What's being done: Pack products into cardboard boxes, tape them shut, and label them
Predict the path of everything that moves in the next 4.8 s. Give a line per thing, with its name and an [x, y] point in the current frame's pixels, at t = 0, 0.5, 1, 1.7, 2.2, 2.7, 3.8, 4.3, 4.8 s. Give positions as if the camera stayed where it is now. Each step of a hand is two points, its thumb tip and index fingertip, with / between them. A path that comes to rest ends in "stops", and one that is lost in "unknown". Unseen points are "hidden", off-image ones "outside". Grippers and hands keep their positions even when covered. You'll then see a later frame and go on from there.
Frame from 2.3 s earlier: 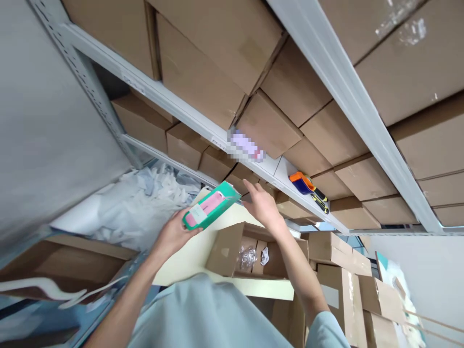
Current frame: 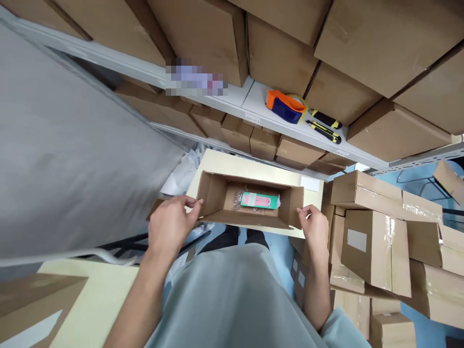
green and pink product package: [260, 201] [211, 242] outside outside stops
long brown cardboard box: [250, 202] [201, 247] outside outside outside stops
left hand: [199, 200]/[196, 206] [109, 280]/[126, 276] outside unknown
right hand: [300, 210]/[301, 217] [273, 233]/[275, 240] outside outside outside unknown

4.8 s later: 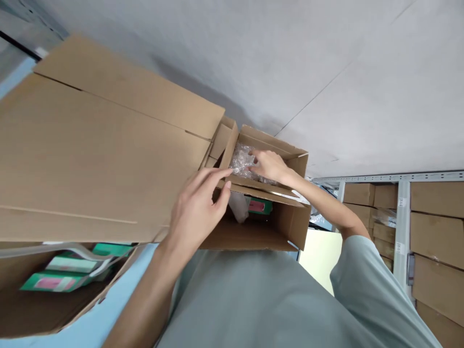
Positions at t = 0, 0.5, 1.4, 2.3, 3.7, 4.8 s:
green and pink product package: [257, 205] [257, 205] hidden [273, 215] outside [344, 317]
long brown cardboard box: [254, 217] [254, 217] [254, 217] [253, 217] outside [373, 334]
white foam padding piece: [239, 206] [239, 206] [239, 206] [249, 211] [323, 346] [351, 309]
clear bubble wrap piece: [244, 161] [247, 163] [286, 225] [276, 226] outside [364, 340]
left hand: [226, 184]/[234, 173] [231, 188]/[233, 166] [293, 242]/[286, 215] [207, 220]/[189, 206] [346, 346]/[336, 335] [373, 303]/[368, 292]
right hand: [247, 167]/[250, 158] [254, 157]/[253, 154] [292, 227]/[284, 222] [307, 229]/[306, 228] outside outside

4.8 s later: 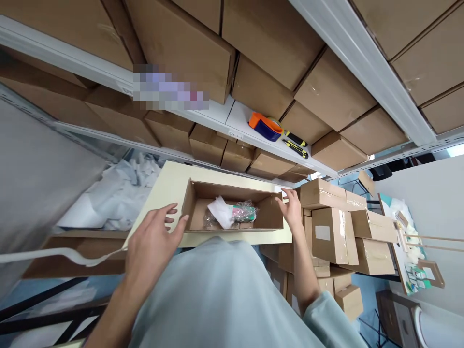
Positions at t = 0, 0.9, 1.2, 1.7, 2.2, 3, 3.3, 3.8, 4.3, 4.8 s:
long brown cardboard box: [234, 208] [227, 218] [228, 217] [231, 208] [228, 215] [228, 214] [228, 213] [227, 214] [227, 213] [221, 211]
left hand: [183, 215]/[179, 208] [191, 212]/[180, 210] [203, 212]/[183, 209] [195, 221]/[184, 206] [197, 215]/[176, 186] [199, 213]/[196, 206] stops
right hand: [278, 198]/[279, 193] [273, 211]/[276, 208] [262, 213]/[272, 213] [279, 227]/[277, 219] [265, 212]/[276, 195] [266, 211]/[266, 210] [267, 214]/[268, 213] [265, 215]/[269, 212] [266, 214]/[268, 212] [272, 166]/[272, 162]

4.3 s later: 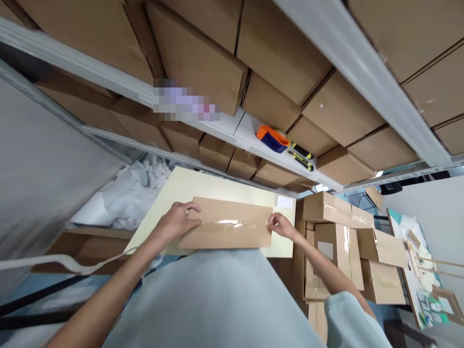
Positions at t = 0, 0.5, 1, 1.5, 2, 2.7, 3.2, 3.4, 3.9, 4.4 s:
orange and blue tape dispenser: [273, 138] [273, 138] [268, 140] [260, 163] [250, 206] [214, 241] [220, 254] [220, 256] [197, 284] [246, 225]
right hand: [267, 227]/[270, 225] [276, 179]/[277, 174] [275, 151]/[274, 141] [258, 177]/[260, 171] [234, 225]/[234, 210] [223, 256]/[230, 252] [230, 264]/[235, 262] [230, 266]/[235, 265] [194, 313]/[205, 285] [246, 242]/[262, 236]

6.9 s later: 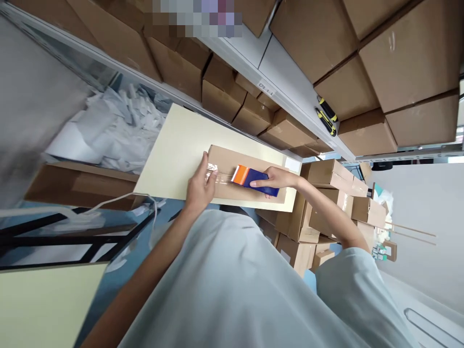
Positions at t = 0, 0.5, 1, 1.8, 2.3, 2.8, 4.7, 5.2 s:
long brown cardboard box: [245, 177] [235, 176] [233, 175] [236, 175] hidden hidden [242, 175] [242, 180]
orange and blue tape dispenser: [254, 180] [316, 188] [308, 187] [306, 188] [303, 189] [296, 188] [294, 89] [294, 89]
left hand: [220, 170]/[210, 153] [219, 165]/[200, 153] [220, 167]/[207, 153] [233, 170]/[210, 153] unknown
right hand: [247, 189]/[266, 192] [319, 193]/[322, 194] [313, 192]/[315, 195] [311, 194]/[313, 196] [303, 194]/[309, 197] [293, 190]/[296, 191] [284, 176]/[286, 170] [288, 178]/[279, 174]

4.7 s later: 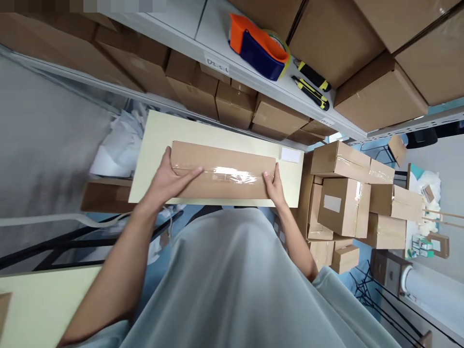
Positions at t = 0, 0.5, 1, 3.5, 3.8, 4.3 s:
long brown cardboard box: [223, 173] [223, 179] [212, 175] hidden [224, 167] [224, 167]
right hand: [266, 169]/[275, 162] [271, 171]/[266, 167] [250, 169]/[267, 158] [269, 187]/[270, 181] [291, 167]/[295, 165] [292, 160]/[294, 158]

